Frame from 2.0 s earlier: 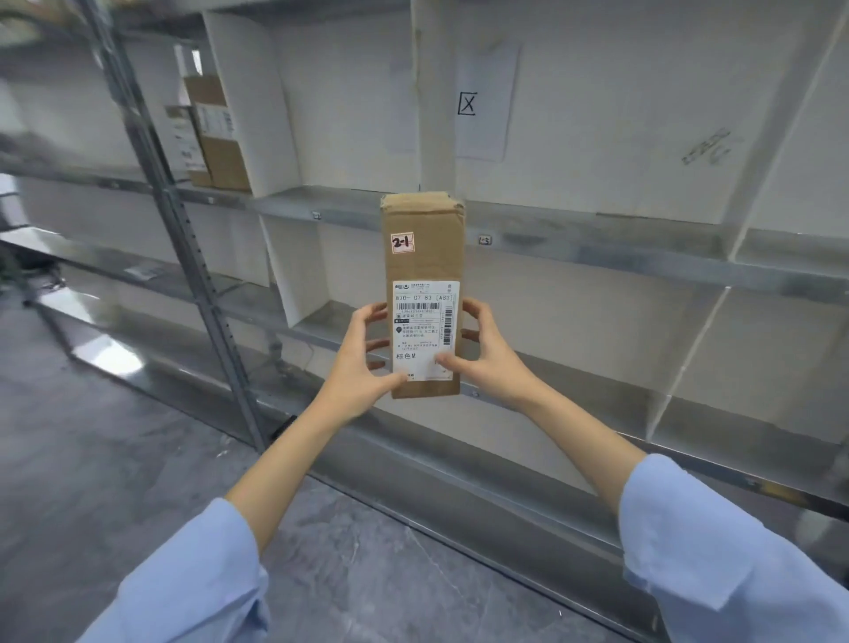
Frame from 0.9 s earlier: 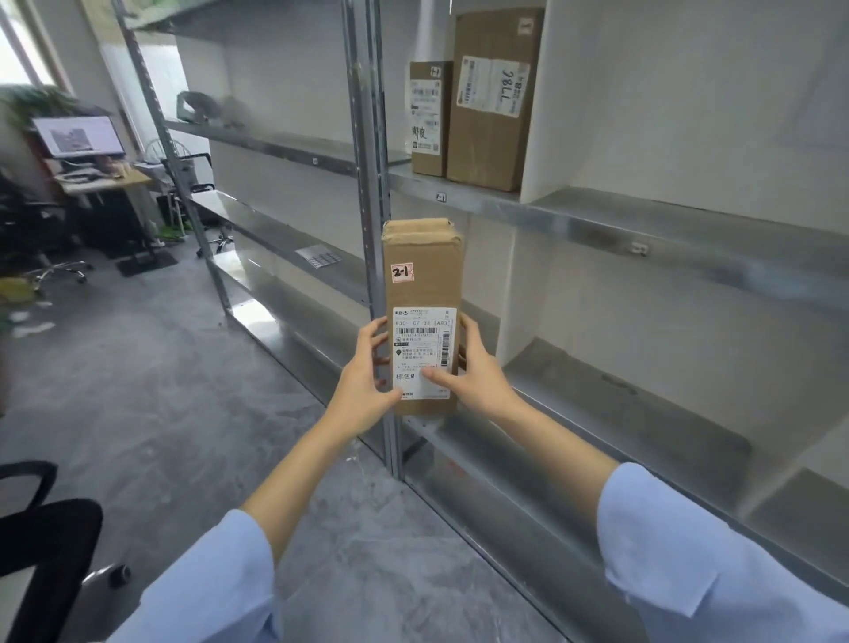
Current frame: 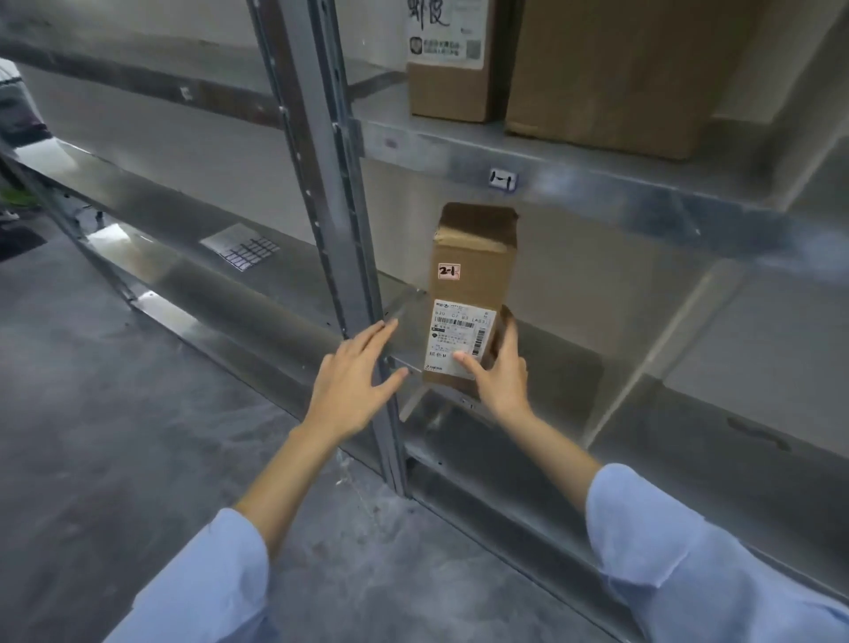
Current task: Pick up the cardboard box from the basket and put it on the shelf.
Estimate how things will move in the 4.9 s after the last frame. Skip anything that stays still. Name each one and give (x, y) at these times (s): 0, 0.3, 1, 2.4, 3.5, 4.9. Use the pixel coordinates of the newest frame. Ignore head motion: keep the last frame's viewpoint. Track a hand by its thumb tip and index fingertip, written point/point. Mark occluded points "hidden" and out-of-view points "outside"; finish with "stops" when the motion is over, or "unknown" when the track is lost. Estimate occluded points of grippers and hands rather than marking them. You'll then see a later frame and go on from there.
tall narrow cardboard box labeled 2-1: (468, 300) (456, 277) (451, 292) stops
left hand: (406, 363)/(392, 314) (396, 354)/(393, 311) (408, 362)/(412, 318) unknown
right hand: (458, 353)/(499, 308) (437, 324)/(478, 289) (452, 340)/(494, 309) unknown

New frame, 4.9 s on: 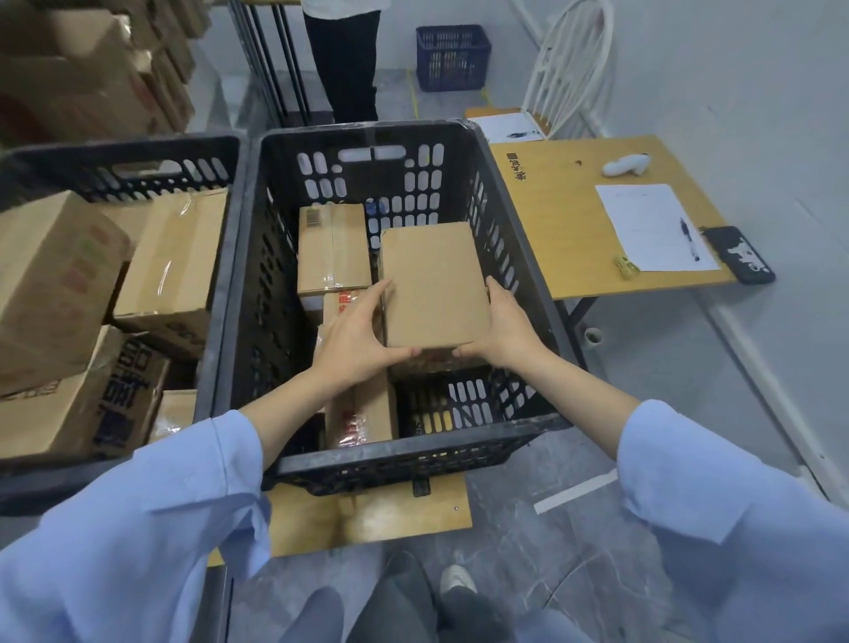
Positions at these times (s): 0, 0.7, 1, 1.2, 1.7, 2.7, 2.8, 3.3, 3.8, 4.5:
wide flat cardboard box with white shipping label: (432, 290) (400, 236) (322, 240) (254, 280) outside hidden hidden hidden hidden hidden
left hand: (423, 348)/(390, 276) (386, 313)/(325, 226) (330, 330)/(228, 246) (278, 382)/(141, 310) outside unknown
right hand: (447, 351)/(478, 282) (430, 311)/(464, 220) (382, 300)/(396, 210) (334, 324)/(343, 194) outside unknown

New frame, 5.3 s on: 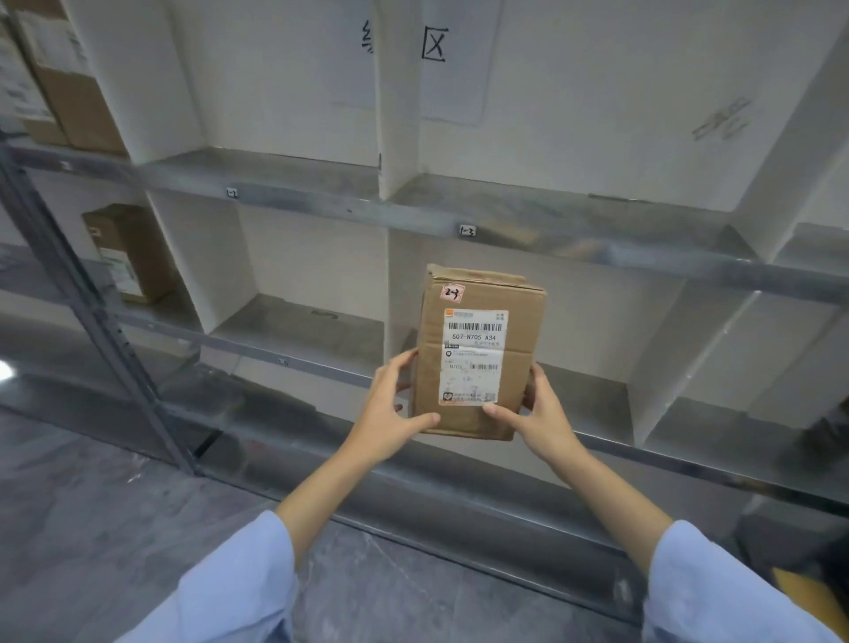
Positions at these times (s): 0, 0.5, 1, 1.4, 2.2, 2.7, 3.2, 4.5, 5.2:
wide flat cardboard box with white shipping label: (475, 353) (529, 340) (461, 320) (450, 325) stops
left hand: (442, 414)/(418, 350) (435, 375)/(423, 343) (394, 370)/(384, 345) (393, 377)/(388, 352) (477, 366)/(479, 338) (708, 434)/(718, 393) outside outside outside
right hand: (483, 408)/(515, 359) (531, 385)/(563, 351) (463, 358)/(494, 328) (450, 361)/(478, 335) (502, 360)/(538, 334) (734, 460)/(793, 435) outside outside unknown

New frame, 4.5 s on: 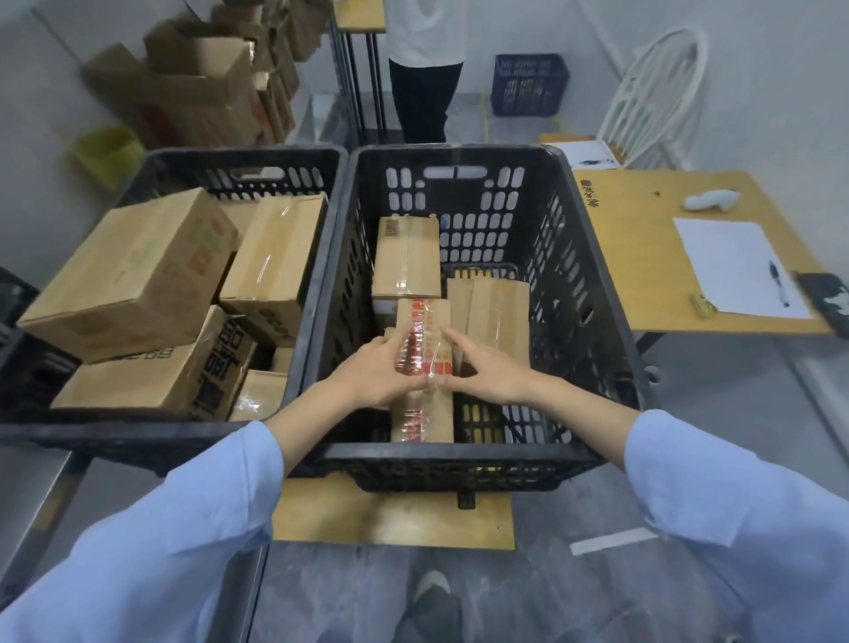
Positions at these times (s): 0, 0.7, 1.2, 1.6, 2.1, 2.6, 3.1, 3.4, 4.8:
cardboard box with red-printed tape labeled 2-2: (423, 370) (438, 309) (444, 282) (433, 264) (423, 294) (314, 435) outside outside hidden
left hand: (437, 378)/(417, 314) (441, 330)/(411, 257) (433, 314)/(415, 243) (429, 321)/(387, 223) (458, 421)/(396, 310) outside/(189, 597) unknown
right hand: (428, 381)/(438, 322) (446, 324)/(478, 250) (455, 302)/(483, 232) (449, 308)/(487, 209) (460, 389)/(506, 243) (358, 621)/(416, 359) outside unknown

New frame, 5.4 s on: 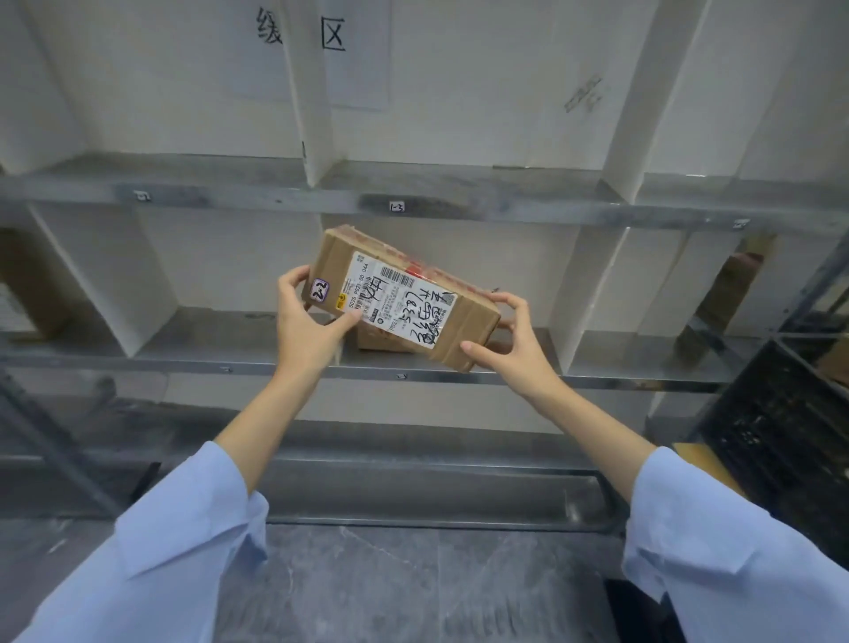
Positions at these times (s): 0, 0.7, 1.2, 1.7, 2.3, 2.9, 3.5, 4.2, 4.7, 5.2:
cardboard box with red-printed tape labeled 2-2: (401, 298) (330, 294) (300, 279) (195, 300) (105, 295) (157, 273) (169, 274) (117, 267) hidden hidden
left hand: (361, 312)/(315, 270) (305, 297)/(242, 247) (305, 317)/(239, 259) (196, 343)/(140, 295) (100, 335)/(82, 309) (110, 319)/(104, 305) (125, 325)/(118, 309) (185, 317)/(198, 288) (420, 360)/(444, 320) outside
right hand: (462, 347)/(488, 300) (387, 349)/(393, 305) (339, 354)/(339, 295) (221, 351)/(233, 297) (122, 345)/(156, 305) (171, 316)/(204, 288) (184, 318)/(221, 291) (236, 322)/(266, 285) (473, 381)/(519, 346) outside

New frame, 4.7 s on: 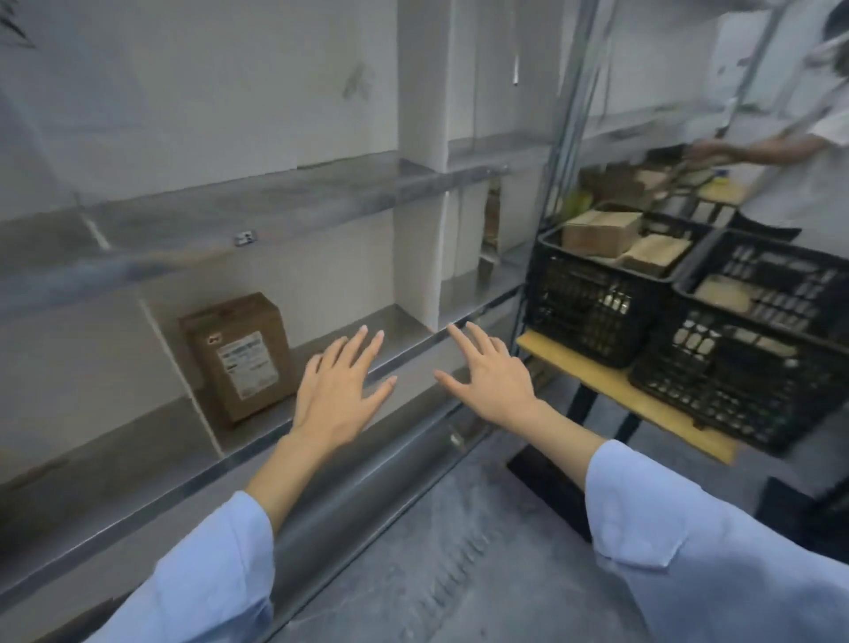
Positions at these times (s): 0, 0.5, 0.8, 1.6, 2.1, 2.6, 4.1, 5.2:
small cardboard box with clear tape and printed barcode: (726, 294) (726, 294) (726, 294) (726, 294) (729, 294) (728, 300) (746, 214) (569, 242)
left hand: (395, 375)/(380, 330) (685, 328)/(664, 290) (754, 300)/(742, 265) (758, 286)/(748, 257) (729, 308)/(723, 279) (730, 313)/(716, 289) (765, 229)/(726, 201) (602, 263)/(553, 228)
right hand: (437, 367)/(452, 318) (699, 333)/(717, 295) (775, 307)/(798, 279) (761, 299)/(788, 282) (727, 313)/(756, 295) (723, 320)/(756, 299) (764, 230)/(795, 197) (609, 257)/(598, 215)

